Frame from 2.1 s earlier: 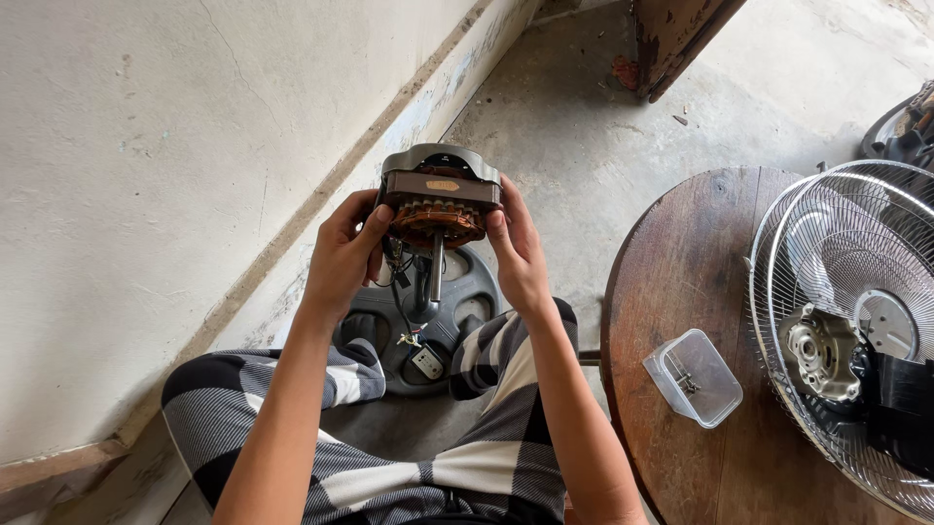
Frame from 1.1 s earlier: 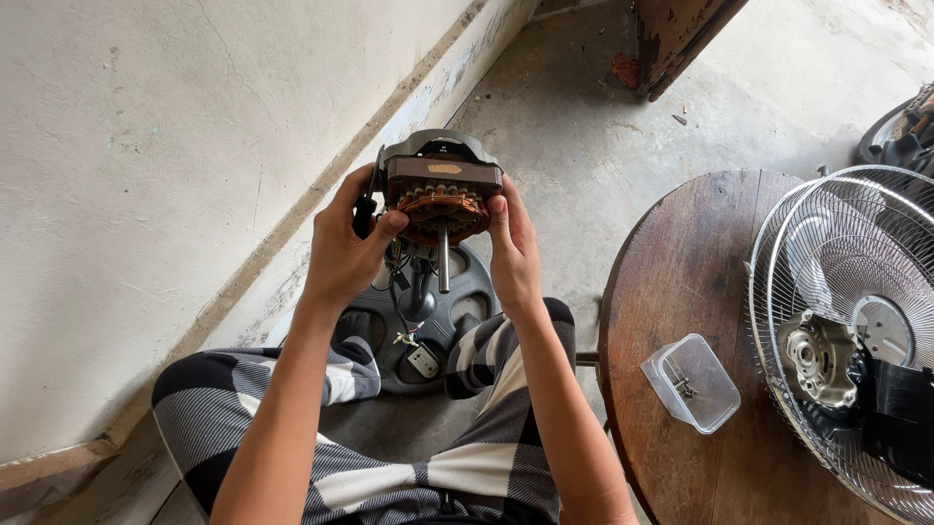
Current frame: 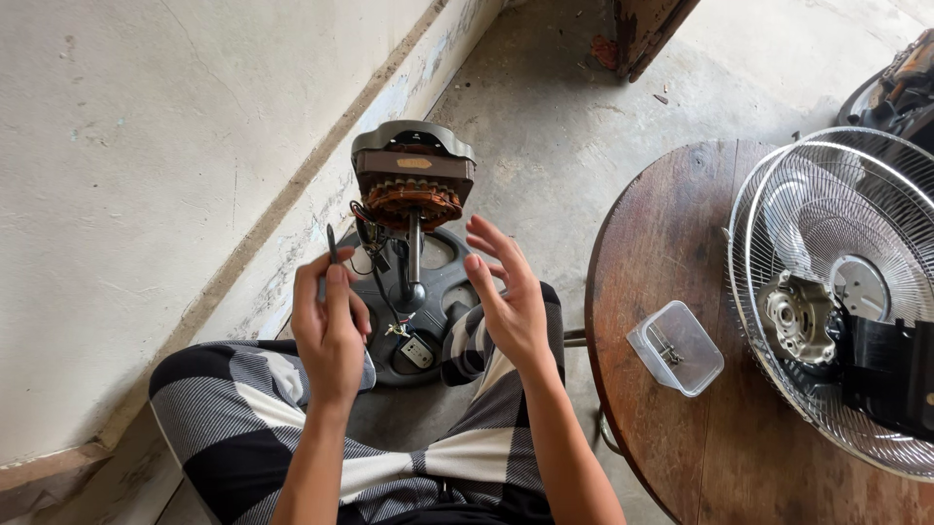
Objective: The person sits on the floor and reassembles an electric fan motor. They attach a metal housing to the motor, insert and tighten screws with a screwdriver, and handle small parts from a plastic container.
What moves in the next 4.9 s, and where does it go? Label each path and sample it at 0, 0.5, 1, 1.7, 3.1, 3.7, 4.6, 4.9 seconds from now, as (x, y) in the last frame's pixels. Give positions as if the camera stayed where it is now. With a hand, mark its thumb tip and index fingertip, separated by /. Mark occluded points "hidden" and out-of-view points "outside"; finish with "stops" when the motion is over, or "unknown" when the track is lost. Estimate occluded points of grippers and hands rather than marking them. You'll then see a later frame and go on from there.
black-handled screwdriver: (333, 260) (466, 312) (607, 363) (658, 406) (668, 385) (660, 386) stops
left hand: (336, 273)/(351, 257) (474, 334)/(487, 304) (625, 385)/(620, 356) (650, 400)/(638, 353) (656, 382)/(652, 343) (633, 387)/(629, 348) (472, 363)/(459, 338) (421, 312)/(410, 284)
right hand: (467, 260)/(473, 219) (532, 343)/(530, 310) (598, 411)/(620, 372) (659, 424)/(672, 403) (668, 409)/(687, 389) (657, 418)/(679, 402) (503, 372)/(518, 326) (465, 314)/(501, 247)

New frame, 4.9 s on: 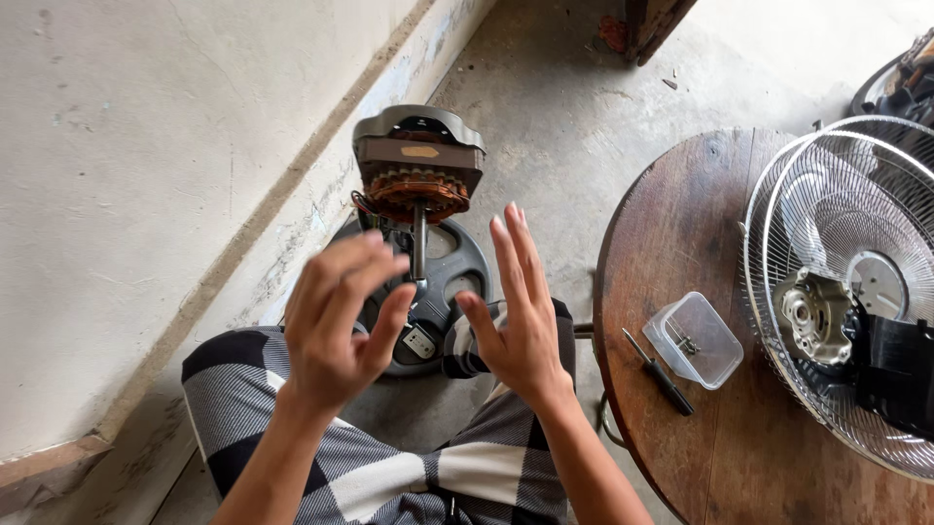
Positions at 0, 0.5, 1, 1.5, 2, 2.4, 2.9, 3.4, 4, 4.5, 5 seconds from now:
left hand: (413, 287)/(402, 258) (358, 122)/(403, 95) (366, 129)/(394, 116) (359, 111)/(396, 109) (364, 91)/(411, 107) (371, 85)/(422, 106) (328, 86)/(399, 80) (317, 112)/(389, 98) (331, 148)/(375, 108) (356, 151)/(378, 106) (380, 176)/(366, 117)
right hand: (459, 292)/(497, 223) (451, 143)/(457, 97) (494, 125)/(445, 104) (491, 144)/(457, 112) (492, 172)/(468, 128) (476, 192)/(466, 145) (472, 204)/(473, 158) (463, 209)/(470, 162) (483, 193)/(475, 150) (499, 169)/(477, 137) (490, 176)/(488, 138)

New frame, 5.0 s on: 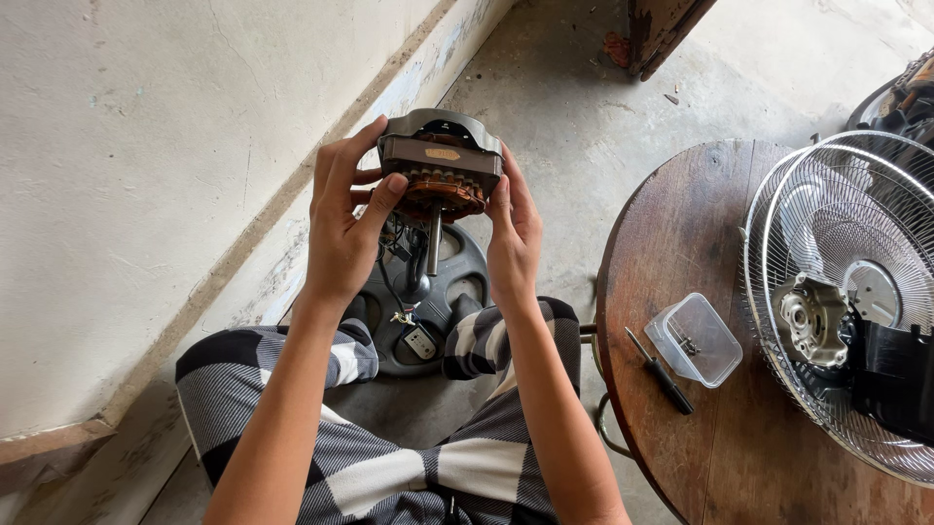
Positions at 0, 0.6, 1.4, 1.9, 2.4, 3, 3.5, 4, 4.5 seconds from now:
left hand: (399, 180)/(387, 123) (404, 191)/(380, 134) (381, 201)/(377, 158) (394, 207)/(388, 170) (405, 220)/(395, 185) (393, 213)/(389, 182) (435, 222)/(366, 146) (412, 210)/(371, 122) (409, 207)/(374, 118)
right hand: (501, 183)/(499, 146) (456, 226)/(500, 172) (478, 212)/(477, 192) (500, 185)/(485, 177) (504, 170)/(491, 176) (500, 186)/(484, 183) (473, 223)/(472, 213) (432, 245)/(449, 226) (421, 249)/(445, 220)

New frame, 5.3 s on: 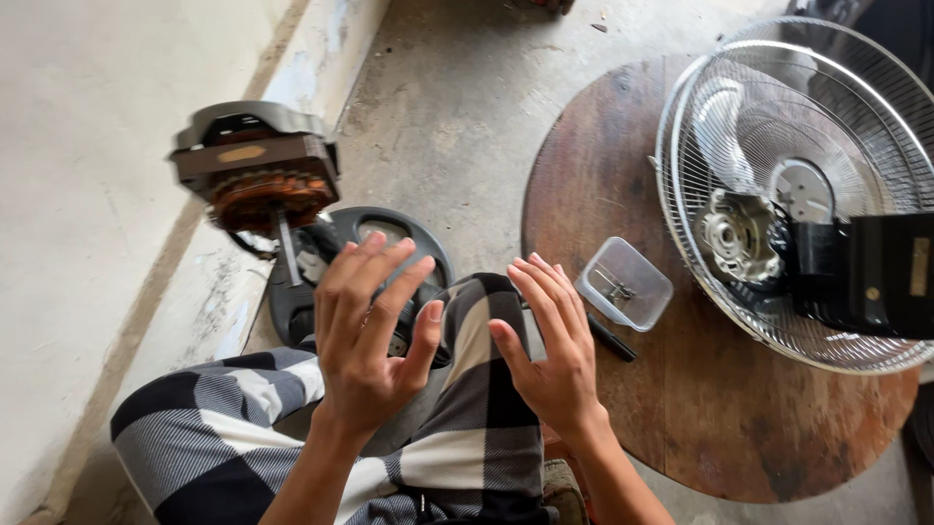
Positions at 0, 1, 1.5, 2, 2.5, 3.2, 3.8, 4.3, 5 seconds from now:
clear plastic container of screws: (625, 284) (625, 284) (631, 292) (626, 280) (596, 280) (513, 305) (471, 331) (465, 336) (478, 339)
left hand: (434, 299)/(423, 265) (634, 329)/(643, 296) (631, 282)/(621, 244) (615, 277)/(608, 239) (577, 279)/(570, 243) (470, 311)/(466, 277) (427, 344)/(430, 314) (421, 350)/(420, 323) (436, 356)/(433, 325)
right hand: (493, 320)/(515, 269) (674, 363)/(708, 326) (663, 337)/(679, 310) (663, 315)/(677, 286) (635, 318)/(651, 283) (564, 330)/(567, 297) (514, 356)/(508, 321) (507, 358)/(504, 320) (520, 360)/(513, 328)

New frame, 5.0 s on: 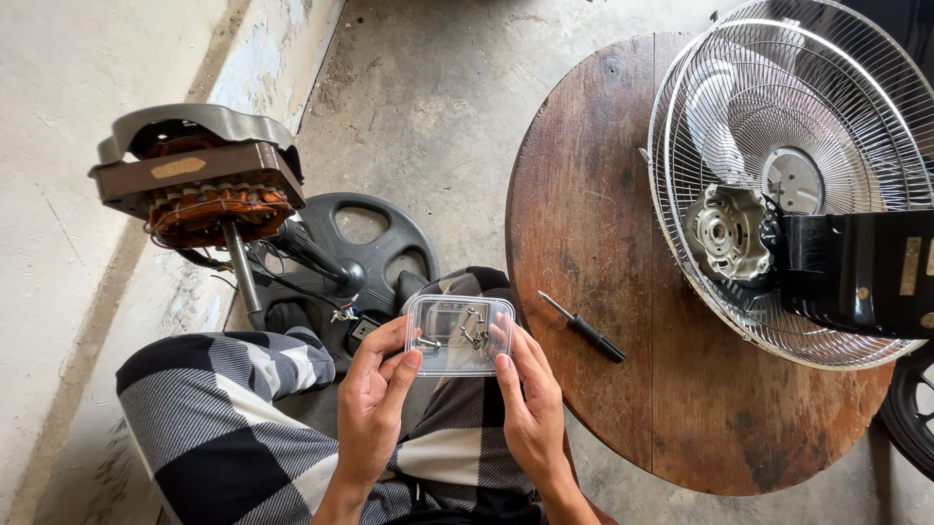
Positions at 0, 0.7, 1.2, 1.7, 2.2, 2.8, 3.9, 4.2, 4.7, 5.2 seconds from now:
clear plastic container of screws: (460, 335) (528, 327) (621, 296) (636, 277) (633, 274) (636, 281) stops
left hand: (414, 356)/(412, 323) (500, 364)/(483, 307) (593, 317)/(584, 267) (609, 295)/(602, 250) (608, 289)/(599, 246) (684, 280)/(685, 219) (754, 254)/(758, 203) (758, 242)/(757, 196) (744, 209)/(768, 187) (754, 197)/(772, 162)
right hand: (502, 357)/(495, 323) (563, 356)/(574, 317) (637, 347)/(663, 311) (646, 327)/(678, 294) (642, 322)/(673, 292) (762, 333)/(808, 314) (775, 275)/(801, 251) (778, 273)/(793, 255) (797, 271)/(794, 255) (807, 272)/(815, 249)

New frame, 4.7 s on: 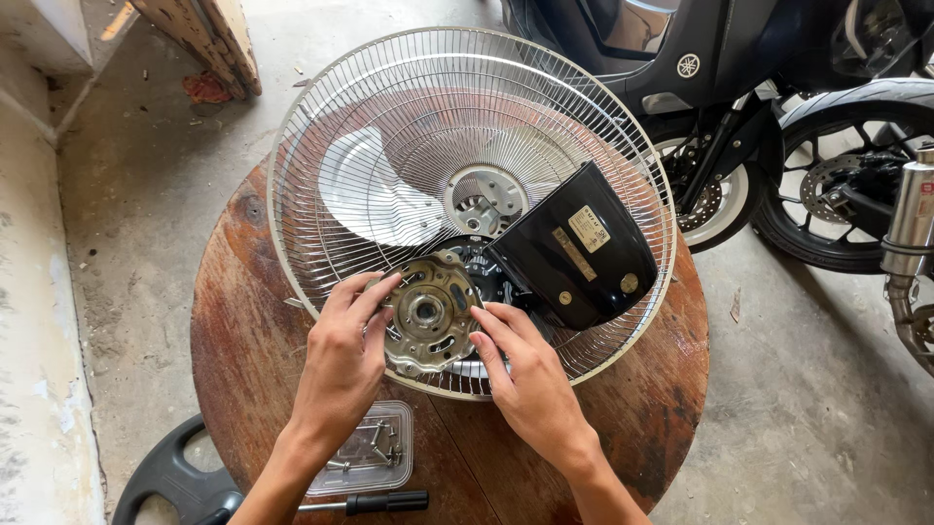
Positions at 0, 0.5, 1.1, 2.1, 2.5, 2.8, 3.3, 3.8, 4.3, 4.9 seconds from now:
round metal motor housing cover: (428, 312) (391, 336) (221, 524) outside outside outside outside outside outside outside
left hand: (387, 314)/(395, 275) (334, 349)/(319, 307) outside outside outside outside outside outside outside outside
right hand: (475, 337)/(475, 309) (450, 369)/(448, 334) outside/(240, 459) outside outside outside outside outside outside outside

